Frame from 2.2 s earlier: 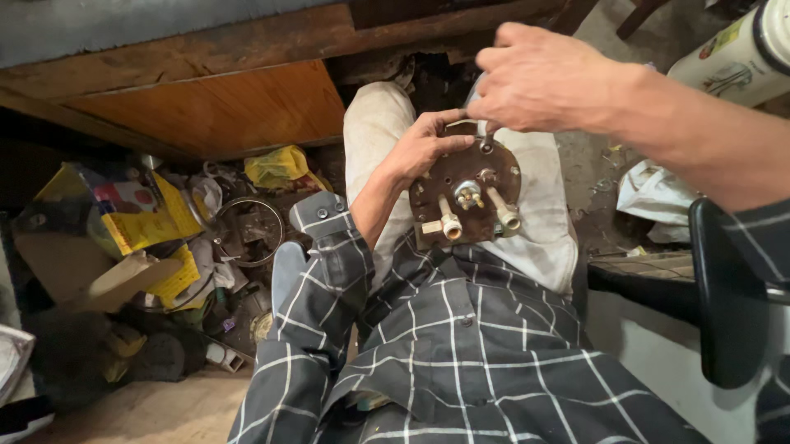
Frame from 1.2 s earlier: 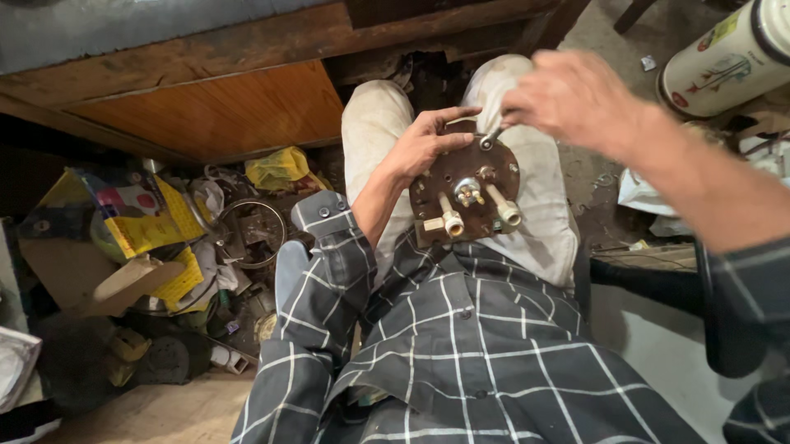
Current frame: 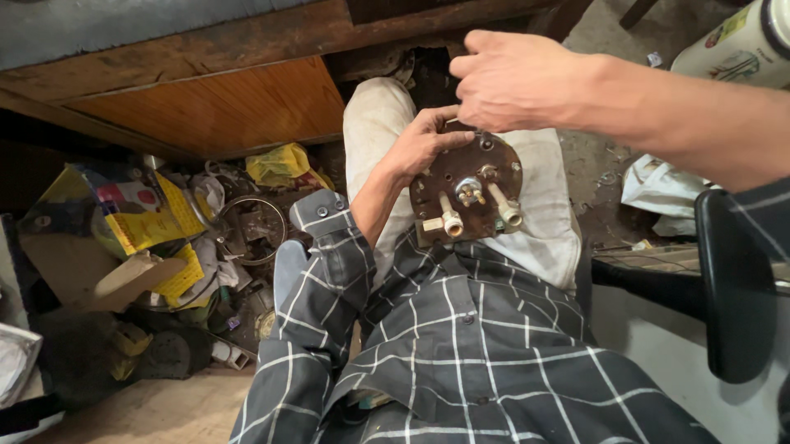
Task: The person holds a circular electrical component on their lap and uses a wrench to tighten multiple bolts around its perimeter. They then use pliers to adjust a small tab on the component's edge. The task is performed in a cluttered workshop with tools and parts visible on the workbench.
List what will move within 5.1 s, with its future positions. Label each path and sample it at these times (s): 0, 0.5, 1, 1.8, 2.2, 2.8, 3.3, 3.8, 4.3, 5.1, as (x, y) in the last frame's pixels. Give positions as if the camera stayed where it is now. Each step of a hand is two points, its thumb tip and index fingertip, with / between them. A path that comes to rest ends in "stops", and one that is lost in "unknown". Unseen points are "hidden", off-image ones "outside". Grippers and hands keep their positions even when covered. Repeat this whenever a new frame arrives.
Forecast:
small metal ring wrench: (485, 137) (487, 137) (489, 142) (518, 143) (529, 132) (486, 145) (503, 144) (518, 143) (516, 133) (491, 131)
right hand: (489, 118)/(505, 110) (473, 123)/(483, 110) (481, 122)/(494, 111) (524, 142)/(524, 136) (532, 133)/(543, 123) (486, 126)/(500, 117) (472, 127)/(482, 111) (515, 144)/(536, 130) (517, 134)/(527, 125) (507, 109)/(505, 106)

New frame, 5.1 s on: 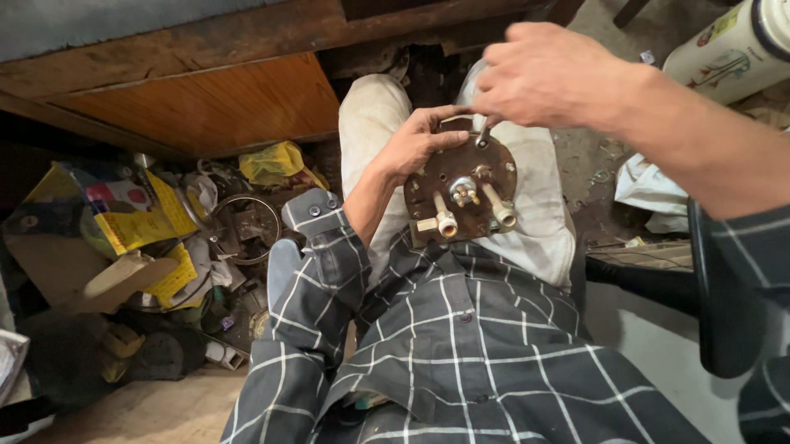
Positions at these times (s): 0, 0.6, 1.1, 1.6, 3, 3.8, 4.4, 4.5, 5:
small metal ring wrench: (486, 130) (483, 135) (501, 140) (518, 104) hidden (454, 143) (443, 136) (443, 138) (439, 149)
left hand: (469, 138)/(480, 114) (471, 138)/(481, 124) (475, 148)/(487, 120) (458, 119)/(476, 108) (438, 164)/(430, 125) (440, 168)/(430, 121) (433, 161)/(426, 119) stops
right hand: (502, 108)/(500, 105) (490, 111)/(504, 104) (499, 137)/(510, 122) (516, 107)/(529, 97) (435, 126)/(445, 118) (458, 136)/(462, 126) (457, 132)/(457, 122) (458, 127)/(462, 121) (451, 133)/(454, 130)

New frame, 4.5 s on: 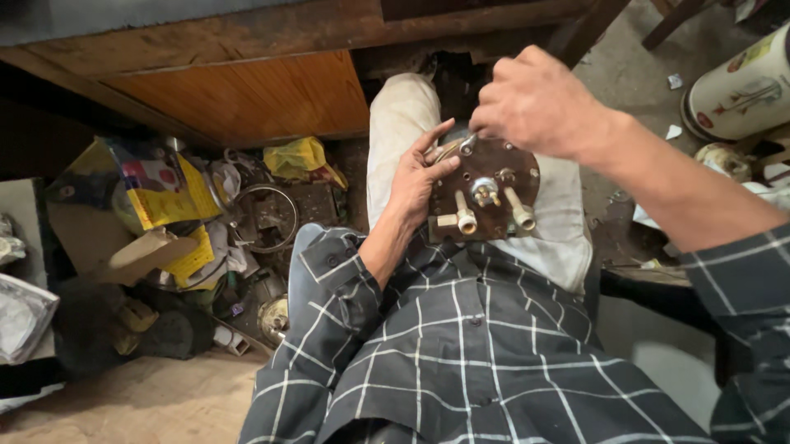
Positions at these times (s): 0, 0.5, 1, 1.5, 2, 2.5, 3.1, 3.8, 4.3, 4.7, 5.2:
steel heater tank with round brown flange: (483, 186) (484, 189) (486, 191) (484, 188) (490, 189) (486, 190) (481, 186) (495, 176) (477, 186) (476, 183) (481, 155)
small metal ring wrench: (472, 139) (467, 149) (472, 150) (467, 147) (476, 147) (474, 144) (449, 158) (589, 151) (573, 158) (563, 175) (574, 117)
left hand: (459, 162)/(453, 120) (459, 162)/(453, 126) (462, 163)/(453, 128) (459, 164)/(449, 123) (465, 162)/(457, 124) (462, 162)/(454, 119) (436, 198)/(414, 159) (463, 175)/(439, 121) (453, 191)/(416, 132) (456, 233)/(410, 146) (479, 183)/(418, 99)
right hand: (487, 129)/(492, 123) (480, 133)/(484, 131) (475, 135)/(475, 128) (470, 125)/(458, 129) (483, 126)/(476, 123) (483, 125)/(487, 129) (458, 146)/(458, 141) (594, 159)/(593, 146) (571, 163)/(576, 149) (543, 187)/(534, 173) (550, 133)/(532, 124)

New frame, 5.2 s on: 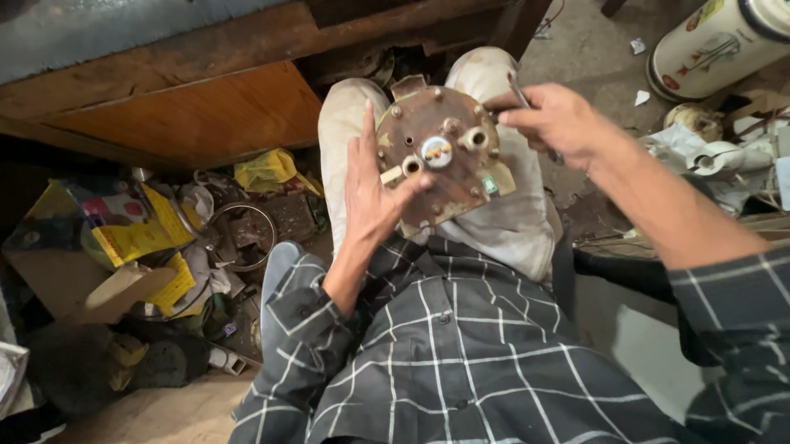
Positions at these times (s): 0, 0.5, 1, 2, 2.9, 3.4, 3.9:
steel heater tank with round brown flange: (437, 153) (440, 150) (441, 145) (439, 153) (448, 190) stops
small metal ring wrench: (525, 104) (515, 140) (498, 134) (513, 159) (497, 125) (474, 150) (489, 159)
left hand: (435, 183)/(364, 106) (438, 165)/(371, 95) (439, 158)/(373, 87) (440, 170)/(369, 100) (438, 175)/(459, 103) (429, 175)/(449, 100) (440, 166)/(449, 101)
right hand: (503, 122)/(486, 114) (525, 140)/(514, 132) (520, 114)/(492, 120) (499, 177)/(499, 151) (490, 142)/(482, 115) (494, 144)/(495, 136) (509, 172)/(525, 151)

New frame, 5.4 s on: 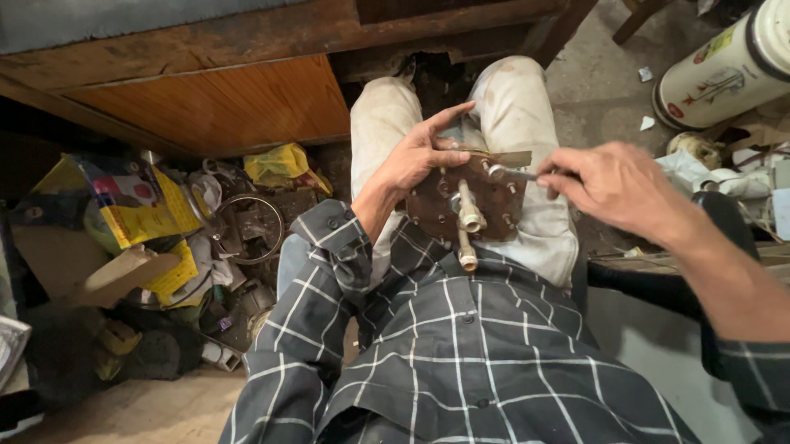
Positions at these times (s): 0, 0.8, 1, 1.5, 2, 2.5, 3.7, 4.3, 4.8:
steel heater tank with round brown flange: (464, 191) (466, 194) (466, 191) (462, 192) (483, 155) (477, 152) (484, 153) (486, 111) (483, 127)
small metal ring wrench: (525, 175) (505, 158) (500, 154) (561, 155) (529, 116) (522, 131) (553, 108) (571, 83) (567, 84)
left hand: (468, 163)/(475, 106) (467, 159)/(475, 104) (467, 160)/(473, 102) (461, 166)/(468, 106) (482, 153)/(470, 98) (488, 168)/(476, 119) (559, 162)/(579, 70) (545, 160)/(565, 79) (557, 156)/(588, 89)
right hand: (543, 183)/(542, 176) (496, 145)/(511, 140) (521, 147)/(530, 138) (562, 168)/(547, 146) (533, 150)/(520, 142) (530, 160)/(518, 154) (565, 143)/(543, 132) (574, 123)/(555, 111) (574, 127)/(552, 110)

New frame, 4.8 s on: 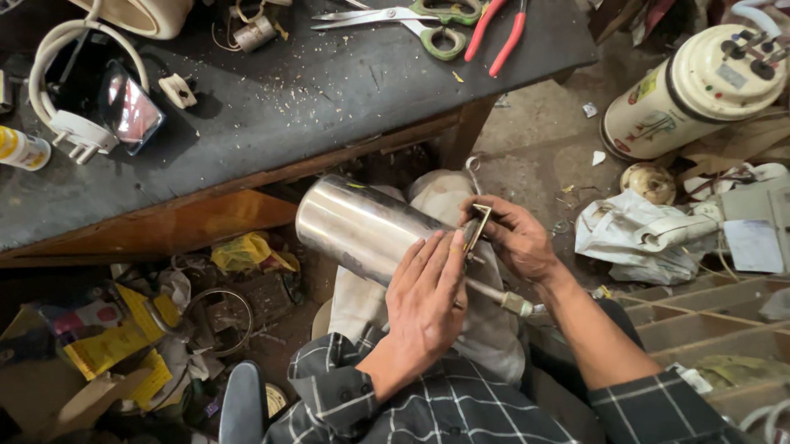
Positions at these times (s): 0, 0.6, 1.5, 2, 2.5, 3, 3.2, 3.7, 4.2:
steel heater tank with round brown flange: (395, 243) (416, 251) (418, 262) (418, 261) (406, 256) (400, 262) (402, 258) (394, 249) (394, 251)
red-handled pliers: (500, 27) (500, 27) (519, 13) (514, 8) (484, 74) (419, 184) (416, 174) (334, 324) (349, 328)
left hand: (459, 274)/(465, 228) (534, 111)/(548, 22) (520, 86)/(546, 75) (544, 80)/(562, 59) outside/(487, 25) (415, 142)/(445, 72) (403, 127)/(426, 55) (278, 324)/(308, 267) (361, 338)/(357, 276)
right hand: (487, 223)/(469, 203) (480, 223)/(463, 203) (474, 233)/(454, 214) (478, 232)/(458, 215) (481, 232)/(461, 214) (476, 237)/(458, 219) (479, 232)/(462, 214) (481, 232)/(465, 216) (487, 235)/(469, 217)

